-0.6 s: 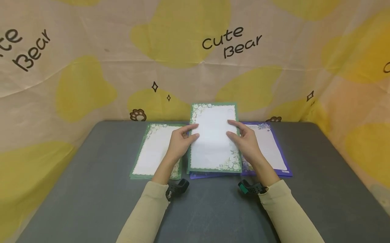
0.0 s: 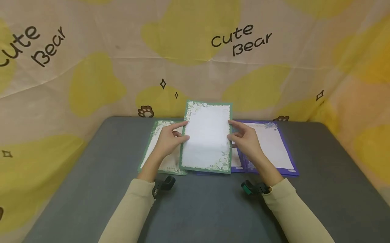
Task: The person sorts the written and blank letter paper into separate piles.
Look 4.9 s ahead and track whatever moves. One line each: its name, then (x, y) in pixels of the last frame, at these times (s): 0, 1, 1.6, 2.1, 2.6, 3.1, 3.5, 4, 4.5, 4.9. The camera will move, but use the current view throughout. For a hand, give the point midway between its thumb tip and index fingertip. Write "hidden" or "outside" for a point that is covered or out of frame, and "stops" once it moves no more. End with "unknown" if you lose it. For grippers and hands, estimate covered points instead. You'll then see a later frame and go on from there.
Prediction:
green-bordered letter paper: (207, 137) (172, 139) (170, 145) stops
purple-bordered letter paper: (235, 157) (235, 157) (235, 157) (235, 157) (235, 157) (235, 157) (235, 157) (218, 145) stops
left hand: (186, 130) (154, 132) (151, 139) (152, 135) (175, 134) (205, 144) (206, 146) (206, 146) (207, 143) (207, 140)
right hand: (226, 128) (189, 132) (187, 137) (183, 134) (202, 139) (222, 145) (223, 146) (223, 147) (235, 127) (235, 129)

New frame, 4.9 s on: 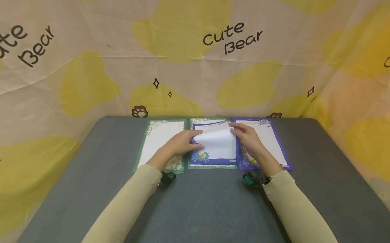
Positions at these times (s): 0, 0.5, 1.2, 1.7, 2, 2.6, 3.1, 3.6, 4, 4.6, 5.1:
purple-bordered letter paper: (213, 141) (220, 138) (232, 133) (247, 130) (254, 129) (264, 136) (261, 141) (260, 144) (259, 145) (262, 145) (262, 145)
green-bordered letter paper: (207, 122) (207, 122) (207, 122) (207, 122) (207, 122) (207, 122) (207, 122) (207, 122) (207, 122) (211, 144) (211, 145)
left hand: (201, 139) (200, 128) (210, 127) (225, 127) (233, 129) (242, 135) (242, 140) (241, 141) (242, 140) (206, 139) (204, 144)
right hand: (229, 127) (234, 124) (247, 123) (264, 123) (272, 124) (282, 129) (277, 136) (275, 138) (274, 138) (257, 134) (227, 139)

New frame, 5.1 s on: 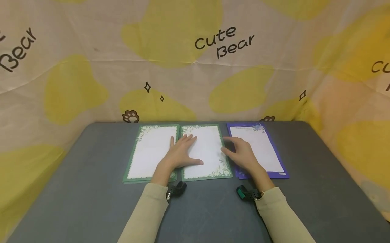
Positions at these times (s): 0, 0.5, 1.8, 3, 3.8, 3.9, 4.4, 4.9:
green-bordered letter paper: (205, 151) (204, 153) (205, 150) (207, 147) (181, 148) (176, 148) (160, 150) (158, 152)
left hand: (197, 149) (197, 152) (200, 145) (191, 136) (165, 134) (159, 134) (145, 139) (139, 136)
right hand: (221, 144) (214, 152) (222, 134) (222, 135) (202, 137) (196, 137) (178, 143) (179, 138)

